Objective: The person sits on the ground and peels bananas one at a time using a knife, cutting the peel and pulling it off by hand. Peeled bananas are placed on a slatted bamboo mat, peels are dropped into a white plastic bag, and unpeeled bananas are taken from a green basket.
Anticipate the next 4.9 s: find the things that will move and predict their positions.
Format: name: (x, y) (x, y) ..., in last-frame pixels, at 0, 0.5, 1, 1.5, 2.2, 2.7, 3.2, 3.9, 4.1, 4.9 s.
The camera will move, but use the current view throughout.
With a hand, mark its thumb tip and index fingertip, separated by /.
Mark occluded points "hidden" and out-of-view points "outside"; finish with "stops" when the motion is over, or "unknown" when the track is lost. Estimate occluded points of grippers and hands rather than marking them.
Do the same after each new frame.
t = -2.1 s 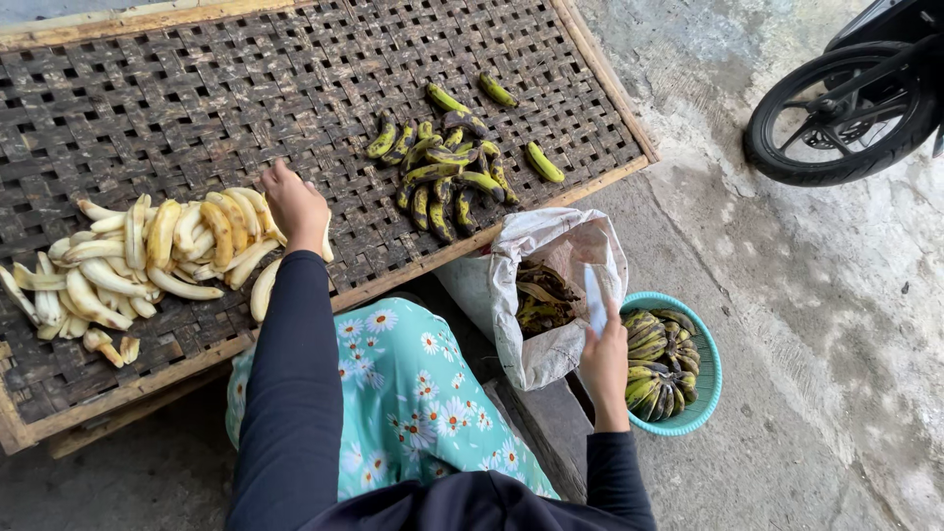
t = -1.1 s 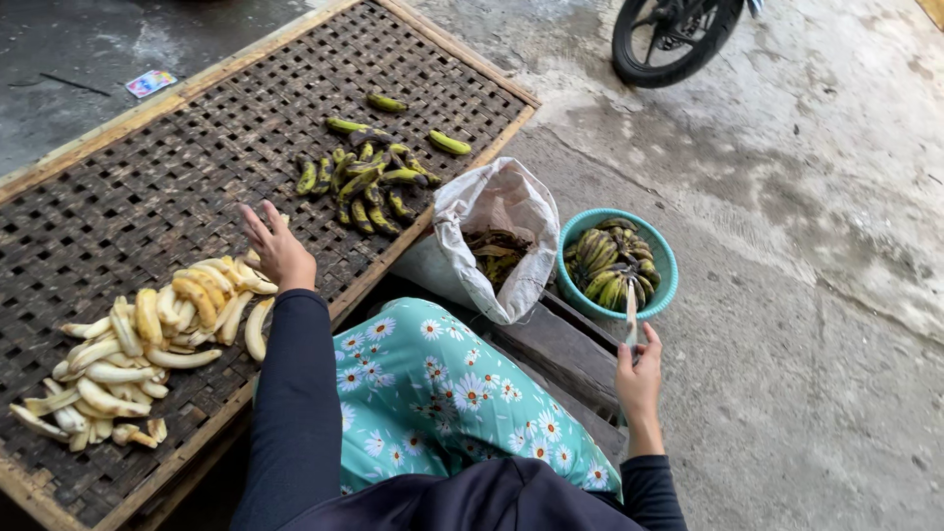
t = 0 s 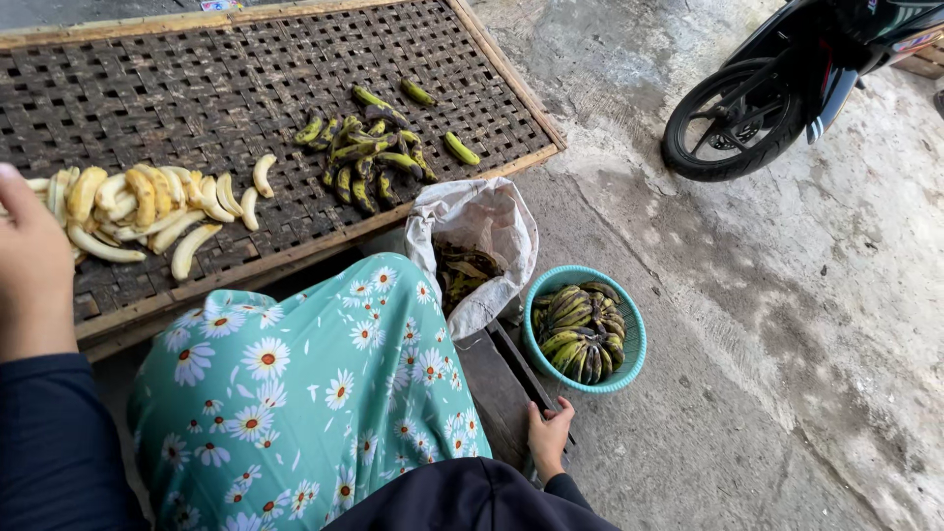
kitchen knife: hidden hidden hidden hidden (671, 279) (489, 266) (464, 231) (500, 237) (508, 235) (498, 234)
small banana: (397, 161) (397, 161) (397, 161) (397, 161) (397, 161) (393, 180) (441, 220) (451, 257) (441, 245) (464, 237)
left hand: (7, 169)/(30, 184) (104, 48)/(30, 1) (368, 102)/(344, 38) (451, 83)/(412, 34) (459, 166)/(467, 151) (392, 171)/(393, 171) (446, 217)/(457, 224) (445, 262)/(456, 268) (433, 258)/(452, 258) (466, 259)/(469, 241)
right hand: (531, 396)/(564, 390) (527, 390)/(553, 393) (524, 384)/(551, 387) (558, 408)/(579, 408) (667, 259)/(685, 259) (468, 266)/(482, 266) (465, 249)/(483, 213) (489, 238)/(485, 239) (505, 223)/(501, 227) (478, 235)/(479, 232)

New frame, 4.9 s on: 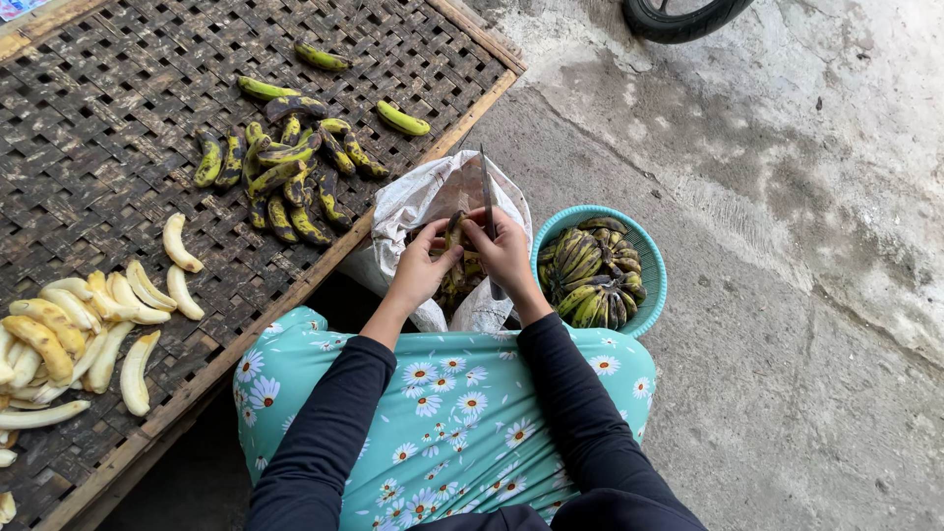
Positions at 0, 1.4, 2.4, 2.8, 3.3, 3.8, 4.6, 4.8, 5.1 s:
kitchen knife: (488, 214) (491, 214) (485, 219) (418, 270) (404, 267) (406, 256) (478, 238) (497, 215) (507, 210)
small banana: (453, 236) (447, 258) (417, 243) (395, 234) (394, 237) (405, 243) (416, 235) (279, 180) (151, 264)
left hand: (460, 249)/(455, 225) (434, 251)/(450, 231) (386, 216)/(395, 207) (366, 199)/(388, 193) (362, 201)/(381, 199) (383, 210)/(395, 213) (437, 217)/(436, 206) (310, 192)/(287, 177) (217, 211)/(183, 179)
right hand: (466, 222)/(466, 217) (489, 227)/(491, 223) (474, 229)/(478, 222) (429, 281)/(420, 236) (422, 287)/(411, 243) (426, 277)/(416, 235) (463, 242)/(466, 191) (496, 234)/(516, 181) (506, 230)/(533, 183)

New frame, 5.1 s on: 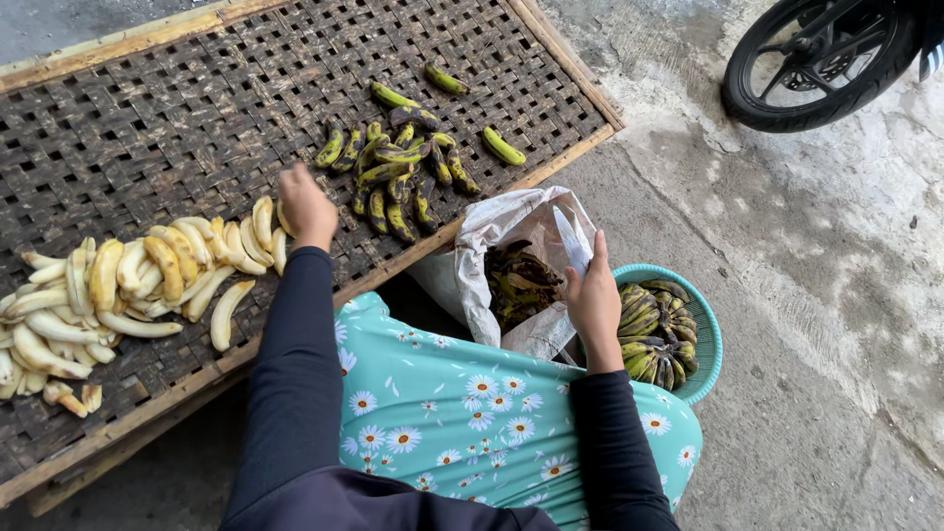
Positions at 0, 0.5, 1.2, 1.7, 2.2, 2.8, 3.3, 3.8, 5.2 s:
kitchen knife: (575, 251) (562, 252) (505, 276) (502, 269) (573, 260) (505, 270) (522, 288) (531, 276) (579, 254)
small yellowish banana: (383, 173) (387, 164) (484, 255) (489, 244) (517, 284) (500, 248) (504, 250) (484, 229) (495, 265)
left hand: (316, 190)/(297, 157) (386, 186)/(373, 169) (491, 252)/(496, 250) (498, 255)/(497, 249) (501, 290)/(528, 286) (500, 255)/(494, 234) (504, 256)/(498, 235) (474, 229)/(471, 209) (487, 246)/(490, 237)
right hand: (569, 270)/(607, 231) (557, 270)/(590, 236) (505, 292)/(521, 251) (508, 285)/(521, 259) (570, 244)/(573, 238) (509, 292)/(519, 246) (520, 279)/(505, 249) (535, 268)/(526, 262) (564, 253)/(555, 255)

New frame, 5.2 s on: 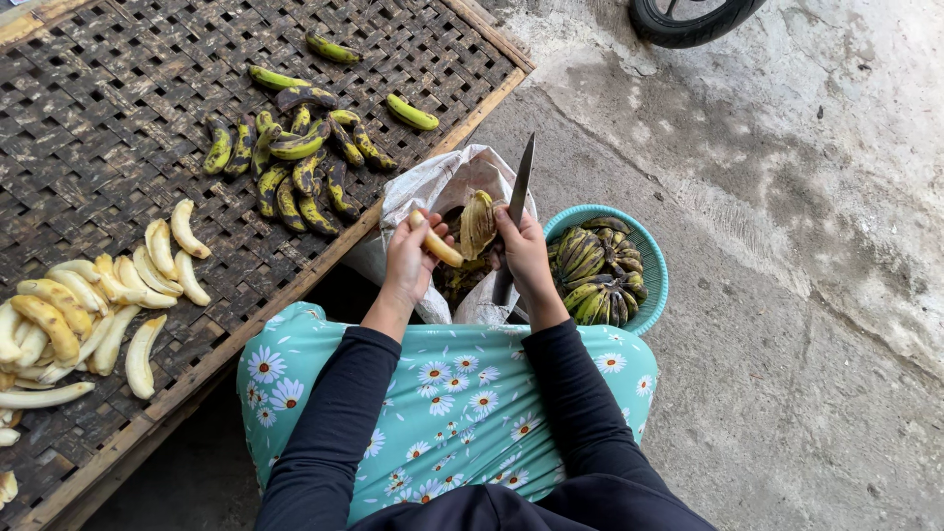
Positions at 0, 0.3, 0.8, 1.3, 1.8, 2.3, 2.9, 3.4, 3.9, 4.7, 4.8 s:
kitchen knife: (516, 209) (464, 236) (413, 266) (413, 253) (437, 246) (513, 208) (513, 208) (499, 209) (469, 230) (482, 237) (481, 239)
small yellowish banana: (434, 239) (403, 238) (399, 236) (414, 247) (427, 247) (324, 216) (181, 261) stops
small plump banana: (298, 146) (298, 146) (298, 146) (298, 146) (298, 146) (298, 146) (311, 130) (322, 116) (428, 207) (420, 202) (405, 204)
left hand: (424, 220)/(426, 210) (375, 206)/(394, 205) (374, 204)/(396, 200) (397, 218)/(412, 216) (410, 215)/(421, 210) (329, 195)/(323, 197) (317, 142)/(293, 117) (342, 115)/(336, 109) (448, 226)/(457, 203) (413, 209)/(419, 185) (386, 203)/(397, 188)
right hand: (501, 211)/(493, 215) (464, 242)/(464, 205) (429, 283)/(412, 244) (433, 271)/(422, 232) (437, 255)/(432, 218) (513, 223)/(529, 177) (511, 231)/(533, 190) (499, 229)/(517, 194) (475, 246)/(482, 200) (489, 220)/(477, 239) (481, 225)/(474, 241)

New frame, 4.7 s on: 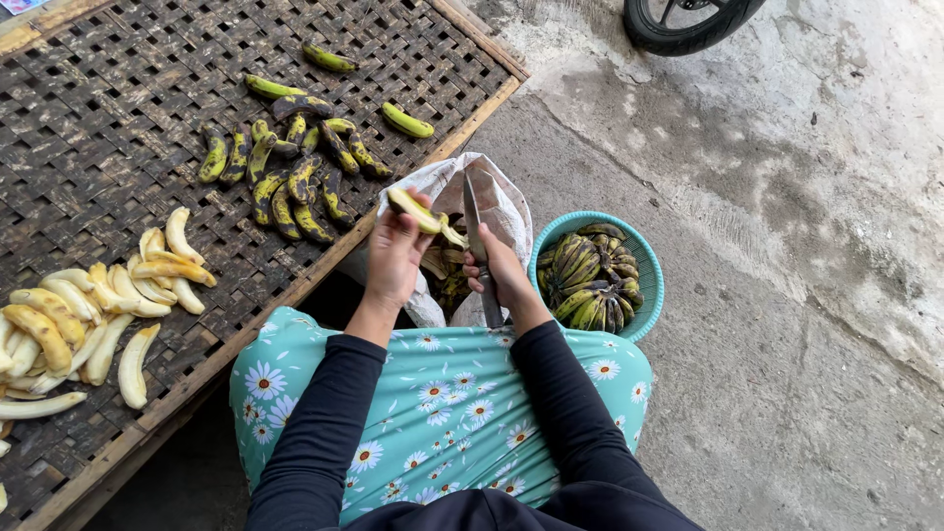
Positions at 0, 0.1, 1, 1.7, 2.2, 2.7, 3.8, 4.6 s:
kitchen knife: (478, 243) (477, 246) (450, 255) (448, 250) (491, 235) (488, 229) (448, 242) (480, 228)
small plump banana: (415, 209) (400, 211) (442, 234) (441, 227) (427, 243) (446, 243) (416, 233) (448, 243)
left hand: (408, 216)/(414, 193) (381, 210)/(392, 195) (424, 222)/(448, 230) (429, 230)/(439, 216) (428, 230)/(434, 221) (461, 245)/(458, 237) (437, 236)/(428, 223) (451, 254)/(455, 253)
right hand: (485, 227)/(473, 246) (477, 231)/(470, 247) (457, 267)/(444, 237) (457, 263)/(447, 220) (493, 228)/(489, 206) (469, 238)/(467, 240) (456, 259)/(457, 243) (465, 234)/(457, 232)

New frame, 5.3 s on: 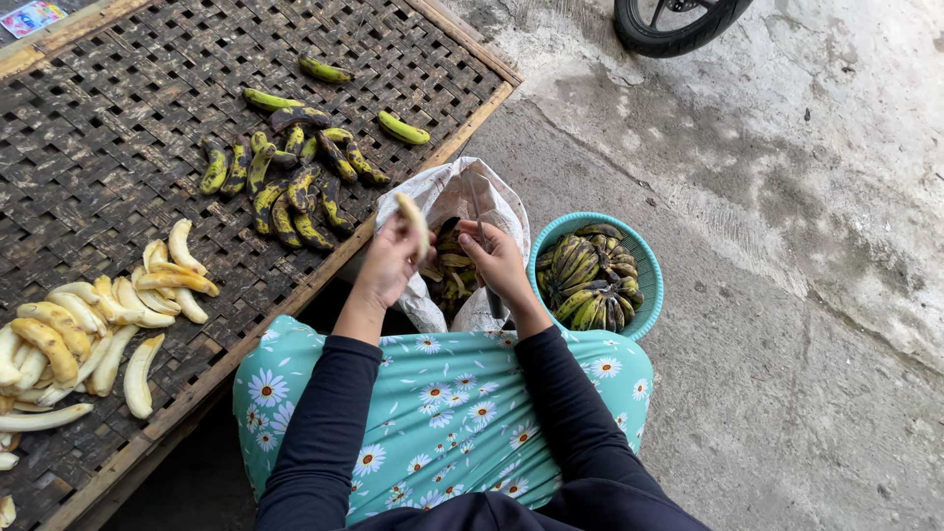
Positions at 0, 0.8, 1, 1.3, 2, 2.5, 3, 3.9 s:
kitchen knife: (484, 239) (405, 272) (401, 272) (402, 269) (429, 252) (493, 220) (503, 216) (504, 216)
small plump banana: (415, 224) (385, 239) (386, 239) (391, 242) (422, 253) (308, 224) (108, 265) (108, 265)
green black-spotted banana: (215, 170) (215, 170) (215, 170) (215, 170) (215, 170) (215, 170) (215, 170) (221, 127)
left hand: (419, 226)/(420, 208) (348, 211)/(371, 206) (348, 211)/(371, 206) (353, 210)/(373, 208) (393, 218)/(417, 214) (315, 202)/(298, 195) (215, 171)/(188, 162) (236, 122)/(237, 122)
right hand: (464, 240)/(462, 228) (421, 283)/(405, 248) (419, 286)/(404, 250) (421, 283)/(407, 247) (434, 263)/(424, 226) (493, 237)/(506, 192) (504, 241)/(523, 200) (503, 241)/(521, 207)

